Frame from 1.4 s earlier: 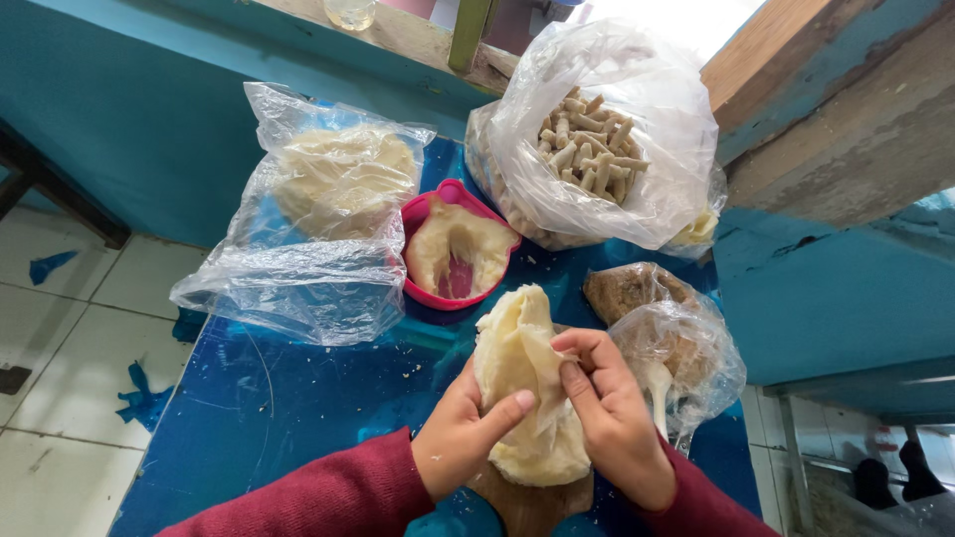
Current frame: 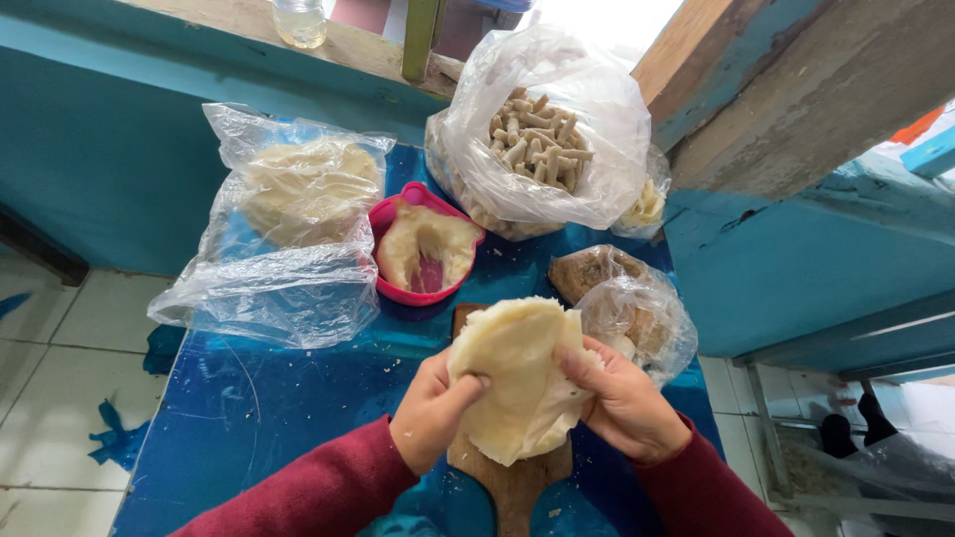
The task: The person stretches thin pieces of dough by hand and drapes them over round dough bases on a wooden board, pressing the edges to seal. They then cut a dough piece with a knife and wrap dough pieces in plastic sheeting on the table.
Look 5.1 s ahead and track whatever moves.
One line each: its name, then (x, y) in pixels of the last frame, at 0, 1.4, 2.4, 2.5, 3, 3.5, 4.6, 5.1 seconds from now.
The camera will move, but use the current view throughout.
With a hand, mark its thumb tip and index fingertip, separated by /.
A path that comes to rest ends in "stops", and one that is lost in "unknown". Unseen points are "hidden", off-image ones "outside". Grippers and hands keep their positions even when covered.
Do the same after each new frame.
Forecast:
stack of round dough wrappers: (507, 373) (497, 274) (499, 278) (496, 279) (484, 284) (485, 289) (491, 311) (507, 324)
thin dough wrapper: (558, 385) (564, 362) (577, 331) (579, 333) (565, 342) (537, 379) (528, 421) (528, 421)
left hand: (488, 380)/(512, 341) (469, 285)/(483, 249) (471, 288)/(484, 255) (469, 288)/(483, 252) (457, 294)/(469, 254) (460, 301)/(475, 262) (450, 317)/(487, 286) (492, 342)/(518, 299)
right hand: (569, 352)/(539, 333) (582, 378)/(564, 348) (522, 381)/(539, 368) (521, 380)/(535, 367) (508, 393)/(514, 382) (579, 364)/(589, 353) (554, 369)/(565, 362) (540, 388)/(542, 378)

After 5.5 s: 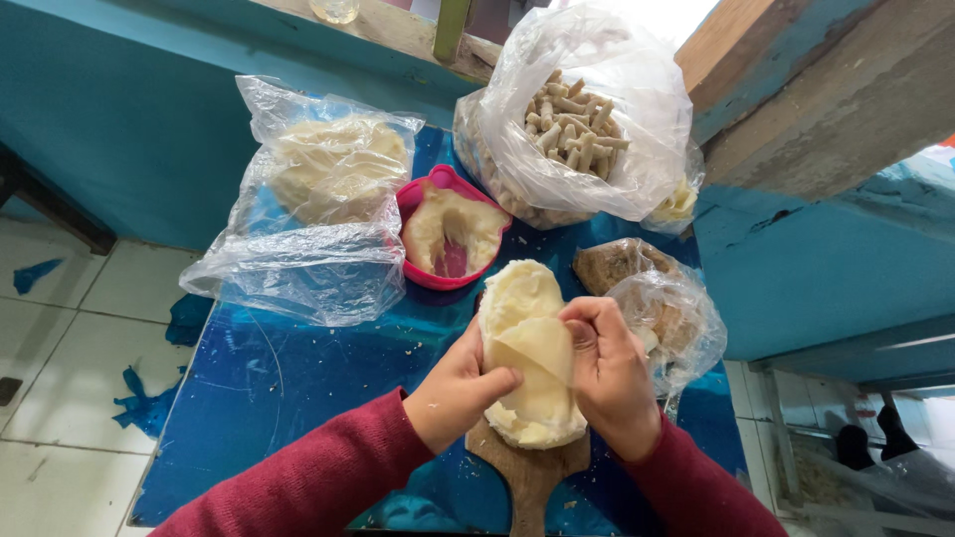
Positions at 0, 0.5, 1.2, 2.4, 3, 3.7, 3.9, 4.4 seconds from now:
stack of round dough wrappers: (522, 336) (539, 373) (540, 373) (468, 300) (471, 300) (489, 304) (520, 336) (526, 325)
thin dough wrapper: (537, 352) (588, 352) (650, 339) (549, 374) (538, 401) (546, 427) stops
left hand: (519, 376)/(515, 290) (533, 362)/(550, 322) (516, 342)/(541, 315) (437, 289)/(450, 255) (443, 291)/(456, 256) (455, 306)/(472, 268) (475, 329)/(524, 316) (512, 372)/(547, 331)
right hand: (569, 320)/(568, 315) (599, 332)/(584, 329) (698, 271)/(667, 279) (511, 430)/(500, 400) (532, 337)/(533, 329) (597, 384)/(607, 370) (540, 390)/(556, 373) (536, 370)/(544, 354)

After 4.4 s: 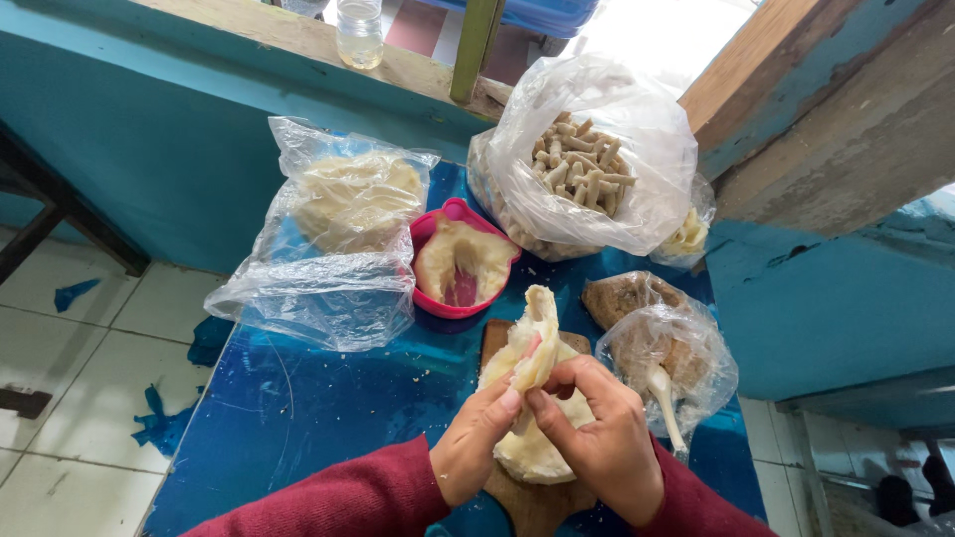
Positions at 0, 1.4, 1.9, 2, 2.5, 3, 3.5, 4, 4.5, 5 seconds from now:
stack of round dough wrappers: (527, 352) (508, 356) (513, 384) (503, 406) (443, 520) (381, 520) (312, 485) (318, 479) (340, 490) (352, 501)
thin dough wrapper: hidden (527, 380) (522, 435) (519, 455) outside outside (630, 429) (513, 428) stops
left hand: (511, 398)/(548, 359) (485, 378)/(502, 337) (490, 445)/(498, 404) (488, 456)/(488, 417) (397, 525)/(431, 476) (309, 515)/(373, 469) (229, 488)/(291, 438) (242, 483)/(299, 436) (269, 488)/(322, 443) (282, 495)/(338, 454)
right hand: (535, 397)/(543, 382) (550, 395)/(548, 396) (557, 379)/(507, 368) (541, 409)/(499, 388) (543, 524)/(506, 499) outside/(496, 518) (670, 412)/(635, 399) (541, 482)/(513, 444) (525, 384)/(521, 366) (510, 381)/(520, 370)

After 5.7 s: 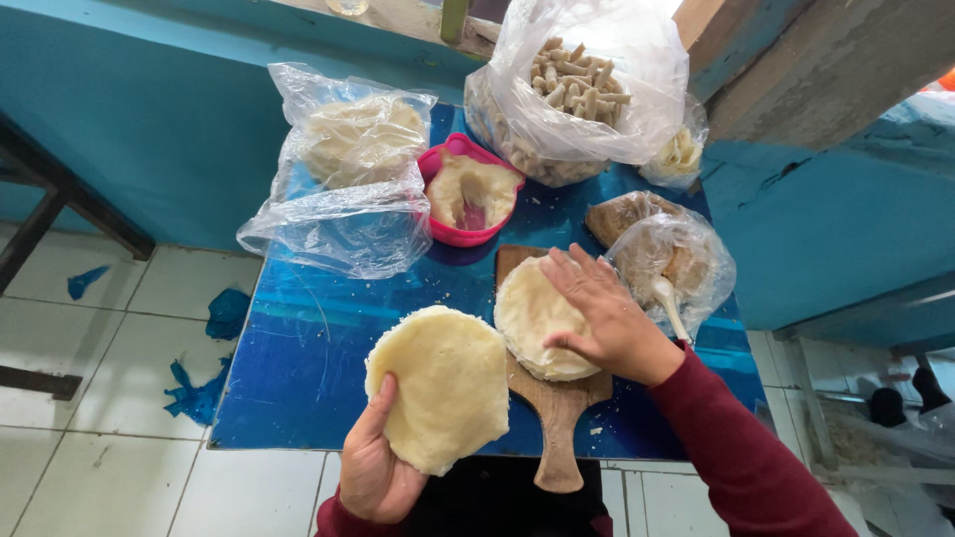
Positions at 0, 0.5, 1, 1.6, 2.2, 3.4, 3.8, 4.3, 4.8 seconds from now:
stack of round dough wrappers: (437, 388) (455, 374) (468, 386) (473, 382) (488, 383) (439, 402) (393, 383) (417, 356) (481, 334)
thin dough wrapper: hidden hidden hidden hidden (498, 412) (587, 341) (555, 256) (549, 280) (564, 280)
left hand: (383, 379)/(421, 351) (383, 387)/(437, 339) (414, 408)/(469, 357) (492, 447)/(471, 363) (498, 450)/(479, 369) (373, 441)/(404, 361) (341, 429)/(361, 350) (362, 370)/(382, 322) (424, 352)/(465, 314)
right hand: (543, 345)/(541, 269) (531, 428)/(534, 383) (498, 458)/(500, 432) (513, 438)/(506, 431) (525, 416)/(520, 413) (610, 276)/(583, 283) (552, 301)/(540, 280) (533, 344)/(529, 307) (504, 419)/(512, 381)

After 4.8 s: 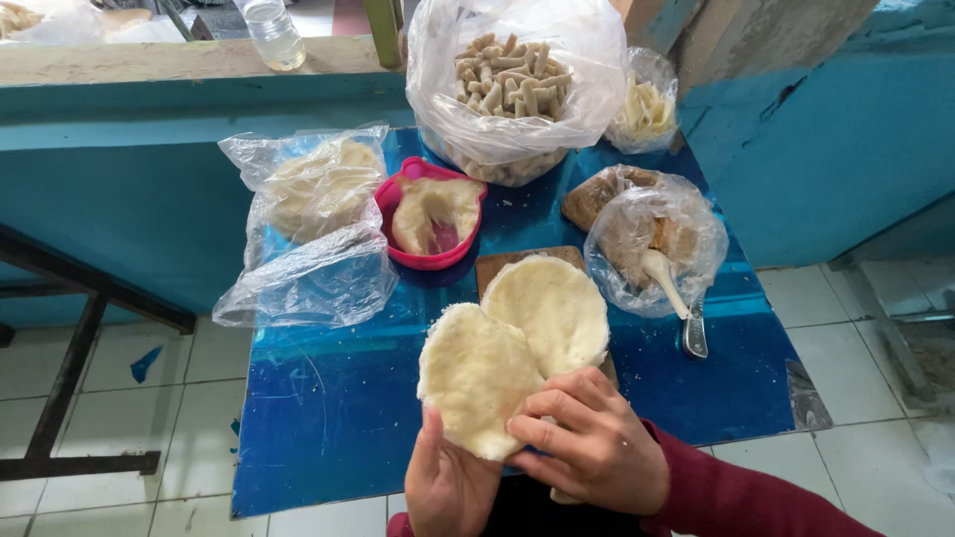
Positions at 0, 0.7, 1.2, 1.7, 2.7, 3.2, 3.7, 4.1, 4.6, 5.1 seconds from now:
stack of round dough wrappers: (477, 379) (495, 392) (499, 392) (527, 458) (438, 418) (437, 410) (491, 406) (500, 407) (501, 416) (510, 442)
thin dough wrapper: hidden hidden (517, 417) (564, 414) (534, 309) (541, 313) (547, 318) stops
thin dough wrapper: hidden hidden hidden hidden hidden hidden hidden (520, 454) (517, 435) (512, 430)
left hand: (426, 408)/(463, 358) (507, 452)/(478, 374) (511, 457)/(480, 376) (489, 503)/(495, 405) (418, 475)/(412, 394) (426, 471)/(407, 391) (482, 485)/(473, 383) (514, 481)/(484, 392) (510, 487)/(482, 384) (512, 489)/(481, 376)
right hand: (515, 465)/(512, 427) (540, 443)/(534, 437) (544, 395)/(541, 397) (545, 399)/(549, 393) (542, 348)/(532, 330) (564, 382)/(532, 361) (533, 482)/(527, 458) (551, 463)/(544, 454) (522, 470)/(518, 407) (527, 432)/(515, 419)

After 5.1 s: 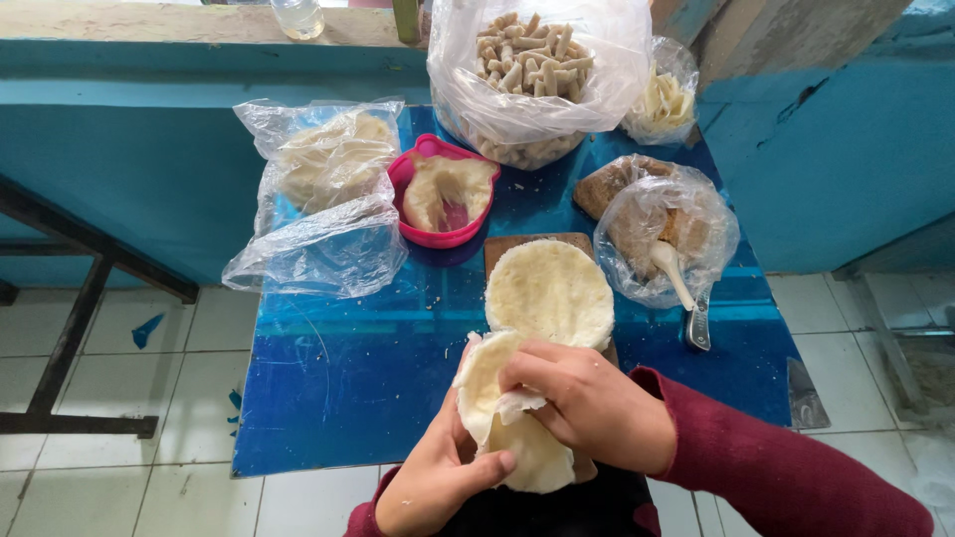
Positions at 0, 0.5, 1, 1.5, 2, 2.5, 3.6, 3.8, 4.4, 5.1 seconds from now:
stack of round dough wrappers: (507, 415) (504, 407) (527, 297) (545, 270) (480, 204) (423, 199) (455, 221) (462, 224) (525, 251) (551, 290)
thin dough wrapper: (510, 403) (530, 388) (550, 289) (584, 249) (576, 176) (585, 174) (555, 287) (558, 284) (574, 240) hidden
left hand: (507, 459)/(482, 351) (479, 397)/(503, 366) (500, 267)/(535, 252) (550, 264)/(553, 225) (478, 220)/(478, 191) (424, 212)/(414, 180) (456, 230)/(453, 203) (460, 233)/(459, 204) (507, 276)/(529, 243) (520, 292)/(538, 262)
right hand: (525, 405)/(513, 392) (525, 376)/(513, 387) (549, 298)/(545, 294) (564, 202)/(557, 221) (631, 128)/(611, 135) (594, 212)/(587, 204) (587, 265)/(598, 254) (592, 259)/(600, 247) (548, 297)/(557, 266) (591, 234)/(584, 240)

